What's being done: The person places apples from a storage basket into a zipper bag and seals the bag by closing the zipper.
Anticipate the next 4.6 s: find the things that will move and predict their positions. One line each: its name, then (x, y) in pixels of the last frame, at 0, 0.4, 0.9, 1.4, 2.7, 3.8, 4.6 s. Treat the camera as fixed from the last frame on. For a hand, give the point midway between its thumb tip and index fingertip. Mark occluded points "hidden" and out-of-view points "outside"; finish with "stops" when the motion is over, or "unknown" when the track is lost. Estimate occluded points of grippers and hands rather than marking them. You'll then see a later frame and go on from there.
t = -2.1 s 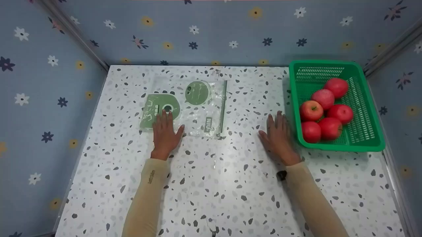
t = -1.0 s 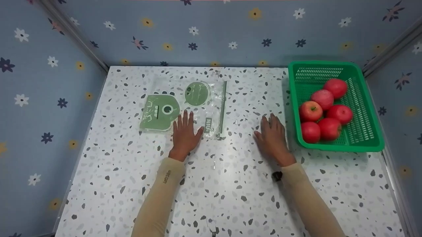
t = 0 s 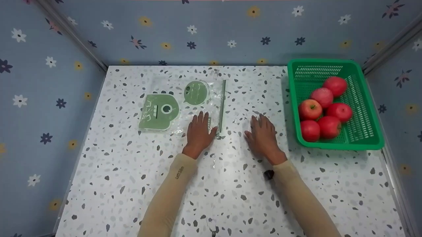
clear zipper bag with green print: (183, 107) (183, 107) (183, 107) (183, 107) (191, 108) (199, 110) (198, 110)
left hand: (206, 117) (211, 117) (214, 117) (214, 117) (218, 119) (225, 120) (220, 114)
right hand: (245, 121) (241, 122) (237, 124) (234, 124) (228, 121) (228, 119) (232, 118)

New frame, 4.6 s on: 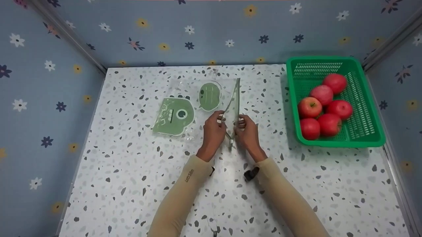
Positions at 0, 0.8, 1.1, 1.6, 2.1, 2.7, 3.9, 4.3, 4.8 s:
left hand: (219, 113) (216, 107) (215, 106) (218, 108) stops
right hand: (232, 118) (236, 116) (236, 116) (238, 113) (243, 109) (248, 109) (271, 104) (281, 104) (291, 105)

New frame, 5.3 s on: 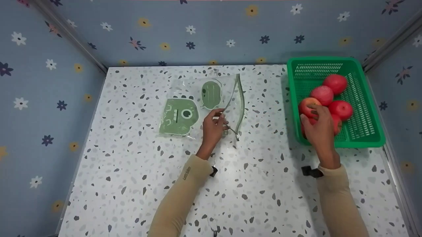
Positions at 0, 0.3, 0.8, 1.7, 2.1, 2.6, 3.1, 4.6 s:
red apple with yellow patch: (308, 128) (308, 128) (308, 128) (308, 128) (307, 127) (307, 128) (307, 128) (315, 117)
right hand: (301, 107) (304, 109) (307, 117) (305, 123) (305, 124) (305, 122) (302, 121) (312, 113)

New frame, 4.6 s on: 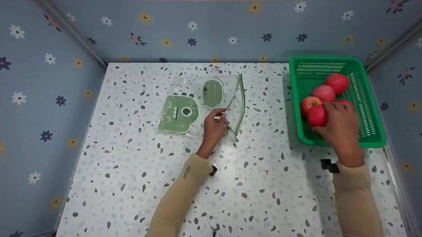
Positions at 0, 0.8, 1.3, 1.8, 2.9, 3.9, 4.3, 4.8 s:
red apple with yellow patch: (318, 117) (308, 111) (299, 111) (289, 112) (263, 114) (248, 114) (245, 114) (240, 115)
right hand: (313, 112) (303, 107) (294, 107) (285, 108) (258, 111) (244, 111) (239, 111) (236, 111)

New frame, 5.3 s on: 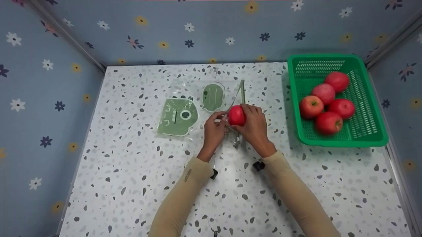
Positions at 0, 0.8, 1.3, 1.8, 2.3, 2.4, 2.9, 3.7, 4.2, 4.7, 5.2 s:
red apple with yellow patch: (237, 116) (236, 116) (234, 117) (231, 117) (230, 116) (230, 116) (224, 116) stops
right hand: (232, 112) (230, 112) (231, 113) (227, 113) (225, 113) (225, 113) (225, 113) (242, 113) (255, 112) (266, 111) (278, 113)

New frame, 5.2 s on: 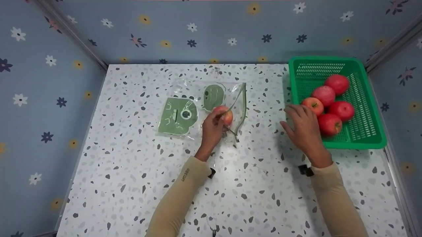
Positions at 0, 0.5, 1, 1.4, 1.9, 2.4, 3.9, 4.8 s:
right hand: (278, 113) (291, 115) (304, 115) (311, 116) (322, 119) (325, 121) (318, 125) (322, 118)

